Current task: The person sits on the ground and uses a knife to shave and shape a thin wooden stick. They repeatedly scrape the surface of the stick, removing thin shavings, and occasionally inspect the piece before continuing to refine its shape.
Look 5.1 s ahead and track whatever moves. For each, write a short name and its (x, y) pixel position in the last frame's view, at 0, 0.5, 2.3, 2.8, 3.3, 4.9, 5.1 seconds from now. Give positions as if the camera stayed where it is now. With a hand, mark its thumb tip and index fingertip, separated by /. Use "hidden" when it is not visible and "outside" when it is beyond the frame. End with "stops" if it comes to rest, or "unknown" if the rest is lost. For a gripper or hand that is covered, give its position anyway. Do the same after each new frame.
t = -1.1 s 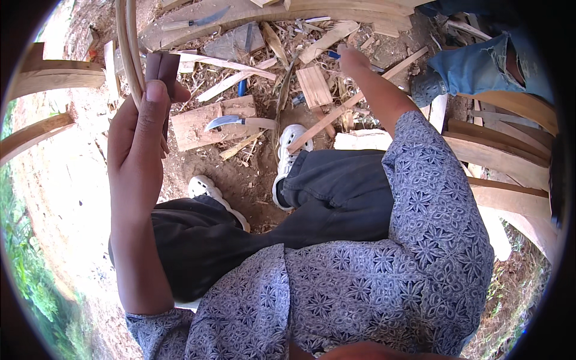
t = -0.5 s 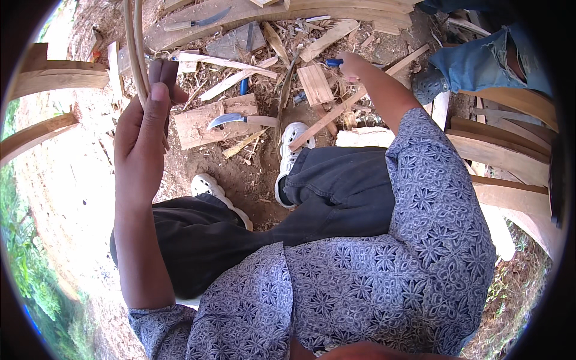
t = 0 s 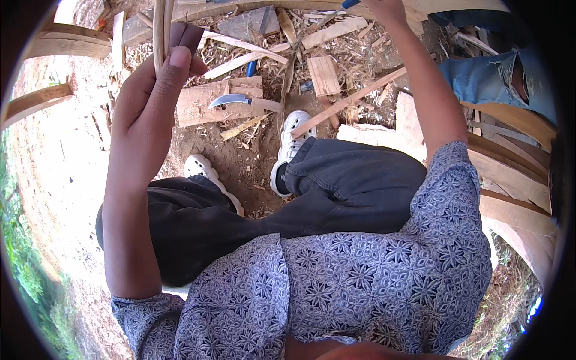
thin wooden sticks with dark sandpaper: (171, 38) (156, 54) (86, 162) (92, 134) (84, 61) (73, 136) (74, 133)
blue-handled flat file: (350, 4) (312, 97) (238, 92) (250, 63) (267, 7) (212, 84) (218, 107)
curved knife with wooden handle: (245, 101) (245, 101) (229, 99) hidden hidden hidden hidden
claw hammer with wooden handle: (324, 103) hidden (236, 84) (243, 56) (280, 24) (211, 76) (218, 101)
left hand: (180, 46)/(199, 68) (169, 61)/(192, 76) (35, 106)/(83, 96) (55, 95)/(95, 78) (86, 60)/(116, 61) (20, 107)/(57, 69) unknown
right hand: outside (329, 111)/(332, 108) (259, 101)/(257, 83) (261, 78)/(268, 65) (269, 22)/(285, 18) (227, 94)/(229, 76) (236, 109)/(239, 94)

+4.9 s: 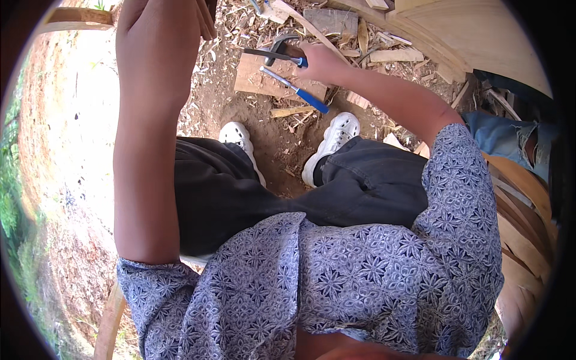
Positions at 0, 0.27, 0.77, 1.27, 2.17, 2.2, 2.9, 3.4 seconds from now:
thin wooden sticks with dark sandpaper: (207, 20) (228, 15) (222, 7) outside outside outside outside outside
blue-handled flat file: (283, 58) (276, 81) (282, 74) (312, 58) (338, 0) outside (366, 1) outside
claw hammer with wooden handle: (293, 50) (283, 75) (291, 72) (326, 77) (338, 39) (338, 35) (308, 25) (299, 26)
blue-handled chisel: (298, 91) (298, 91) (298, 91) (339, 84) (333, 34) (332, 29) (327, 8) (306, 16)
curved knife with pale wooden handle: outside outside outside outside outside outside (336, 9) (312, 4)
right hand: (296, 72)/(302, 57) (293, 89)/(300, 77) (302, 92)/(308, 82) (329, 86)/(331, 78) (324, 26)/(325, 24) (325, 20)/(326, 19) outside outside

